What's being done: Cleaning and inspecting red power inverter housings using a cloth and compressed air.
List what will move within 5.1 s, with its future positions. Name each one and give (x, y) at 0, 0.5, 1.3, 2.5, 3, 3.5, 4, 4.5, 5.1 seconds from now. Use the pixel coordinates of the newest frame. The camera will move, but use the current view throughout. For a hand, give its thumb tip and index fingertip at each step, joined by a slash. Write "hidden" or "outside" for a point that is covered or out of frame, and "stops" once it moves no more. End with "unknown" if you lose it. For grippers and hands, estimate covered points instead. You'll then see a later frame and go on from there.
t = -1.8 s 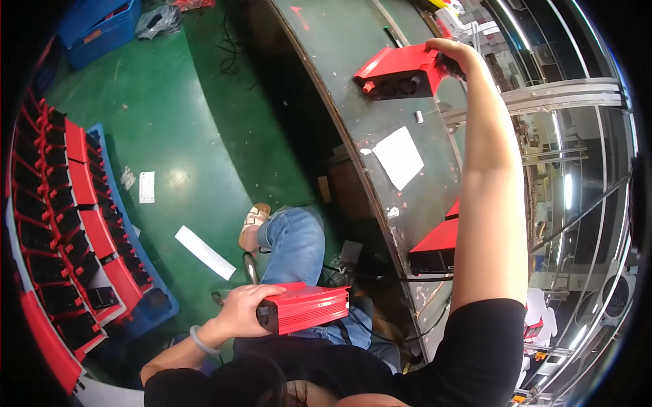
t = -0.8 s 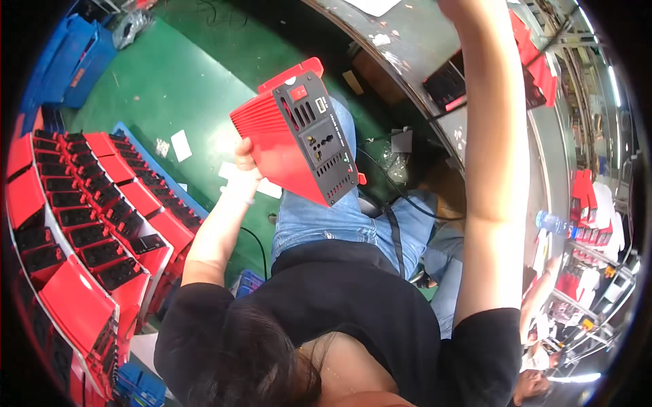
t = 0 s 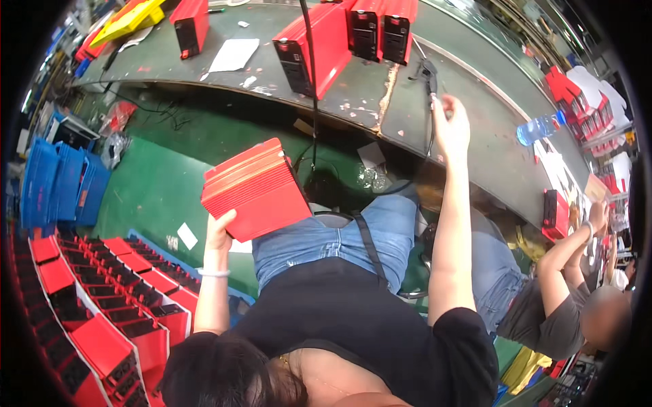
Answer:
red power inverter: (256, 190) (276, 196) (286, 216) (289, 212) (288, 216) (288, 212) (284, 213) (287, 202) (232, 212)
black air blow gun: (429, 81) (439, 79) (394, 217) (390, 225) (366, 223) (345, 218) (376, 219) (396, 247) (336, 197)
left hand: (233, 211)/(229, 188) (267, 224)/(249, 193) (281, 243)/(257, 218) (283, 239)/(260, 216) (283, 242)/(260, 218) (283, 241)/(261, 216) (281, 242)/(257, 219) (287, 231)/(262, 207) (203, 224)/(220, 220)
right hand: (430, 105)/(440, 104) (438, 95)/(445, 98) (417, 236)/(418, 226) (420, 225)/(418, 211) (403, 228)/(395, 213) (388, 223)/(377, 208) (414, 225)/(404, 210) (422, 249)/(409, 239) (364, 218)/(359, 206)

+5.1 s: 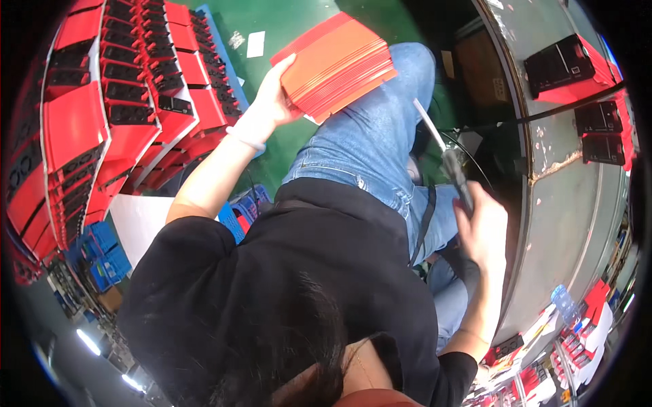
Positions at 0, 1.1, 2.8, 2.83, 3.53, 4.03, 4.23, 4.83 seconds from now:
red power inverter: (336, 67) (413, 141) (370, 70) (369, 69) (391, 79) (412, 63) (425, 71) (400, 100)
black air blow gun: (457, 177) (541, 283) (558, 259) stops
gray cleaning cloth: hidden hidden (441, 145) (441, 145) (446, 112) (433, 152) (425, 130) (475, 150)
left hand: (294, 52)/(315, 62) (402, 142)/(399, 121) (342, 56)/(351, 59) (341, 55)/(351, 58) (361, 59)/(375, 68) (377, 40)/(391, 50) (389, 50)/(407, 58) (366, 73)/(380, 85)
right hand: (450, 213)/(457, 200) (544, 240)/(543, 239) (453, 137)/(454, 128) (450, 136)/(452, 125) (440, 121)/(447, 108) (440, 158)/(440, 142) (430, 149)/(434, 129) (470, 166)/(475, 148)

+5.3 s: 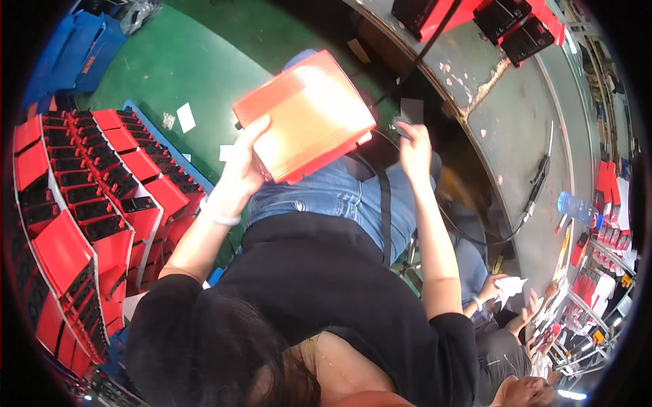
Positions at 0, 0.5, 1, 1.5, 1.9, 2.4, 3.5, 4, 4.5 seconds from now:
red power inverter: (305, 116) (328, 130) (329, 141) (310, 129) (311, 123) (322, 111) (312, 120) (311, 115) (312, 121)
gray cleaning cloth: (400, 127) (392, 98) (384, 116) (309, 143) (312, 96) (379, 89) (389, 85) (362, 85) (390, 109)
left hand: (265, 120)/(277, 113) (303, 159)/(294, 123) (307, 160)/(302, 126) (308, 158)/(301, 124) (309, 145)/(302, 100) (294, 136)/(289, 93) (284, 151)/(279, 99) (282, 144)/(276, 95) (284, 153)/(275, 100)
right hand: (400, 136)/(394, 124) (389, 105)/(395, 97) (375, 122)/(380, 118) (321, 145)/(319, 129) (314, 102)/(303, 88) (384, 95)/(377, 86) (399, 104)/(389, 95) (375, 106)/(367, 92) (387, 109)/(393, 101)

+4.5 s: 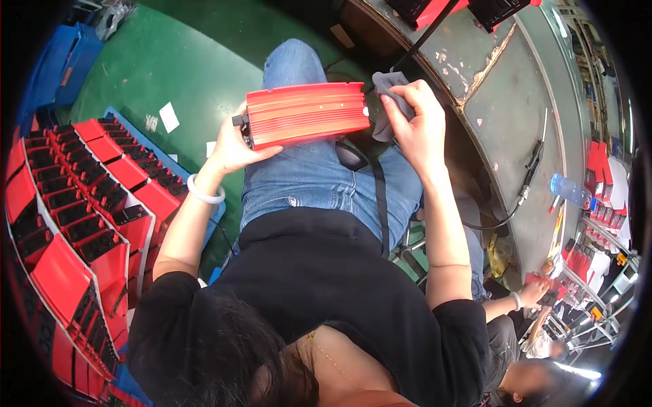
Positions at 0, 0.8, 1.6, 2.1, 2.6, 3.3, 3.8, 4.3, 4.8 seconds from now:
red power inverter: (307, 115) (339, 111) (276, 95) (264, 102) (269, 112) (270, 94) (275, 98) (273, 91) (288, 125)
gray cleaning cloth: (388, 102) (291, 125) (380, 117) (380, 123) (330, 110) (386, 133) (357, 128) (388, 140) (381, 96)
left hand: (279, 150)/(267, 95) (298, 150)/(286, 114) (244, 126)/(246, 93) (209, 123)/(237, 96) (222, 125)/(251, 95) (210, 116)/(240, 90) (224, 118)/(249, 93) (215, 116)/(242, 88) (242, 139)/(256, 106)
right hand: (384, 101)/(391, 94) (292, 142)/(295, 130) (394, 102)/(388, 98) (393, 101)/(387, 92) (322, 120)/(336, 111) (408, 113)/(395, 100) (350, 143)/(352, 125) (390, 135)/(385, 128) (386, 88)/(379, 79)

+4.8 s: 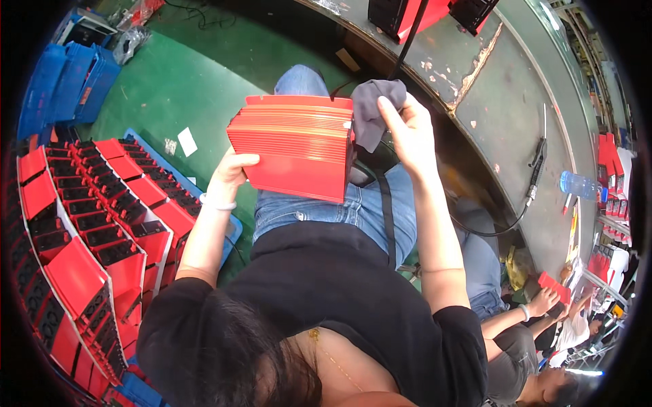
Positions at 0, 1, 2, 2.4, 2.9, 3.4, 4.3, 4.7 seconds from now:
red power inverter: (294, 146) (310, 162) (276, 165) stops
gray cleaning cloth: (374, 110) (369, 142) (349, 126) (367, 133) (358, 157) stops
left hand: (252, 159)/(265, 129) (277, 178)/(282, 139) (243, 181)/(249, 149) (236, 185)/(245, 153) stops
right hand: (377, 102)/(372, 94) (368, 143)/(377, 141) (343, 124)/(336, 121) (363, 133)/(367, 127) (337, 138)/(333, 139) (334, 138)/(332, 139) (337, 138)/(334, 129) (337, 137)/(336, 131)

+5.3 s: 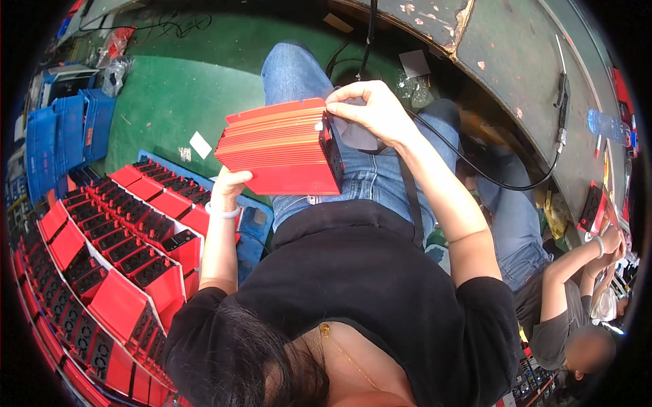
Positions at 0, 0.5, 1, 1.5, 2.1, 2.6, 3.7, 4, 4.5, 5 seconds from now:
red power inverter: (279, 148) (281, 147) (280, 149) (298, 136) (288, 136) (302, 120) (316, 165) (314, 172) (337, 158) (316, 171)
gray cleaning cloth: (356, 127) (356, 126) (359, 121) (394, 111) (352, 155) hidden (342, 101) (358, 108) (378, 116) (267, 148)
left hand: (247, 176)/(250, 142) (248, 176)/(252, 142) (248, 177)/(250, 145) (265, 161)/(262, 124) (294, 153)/(279, 92) (260, 175)/(247, 107) (292, 179)/(263, 143) (289, 187)/(261, 164) (304, 180)/(284, 151) (290, 191)/(273, 176)
right hand: (331, 109)/(327, 106) (329, 107)/(327, 105) (346, 99)/(348, 103) (395, 89)/(385, 89) (320, 150)/(315, 81) (336, 148)/(340, 94) (347, 163)/(349, 122) (351, 168)/(351, 135) (370, 164)/(371, 130) (308, 186)/(289, 182)

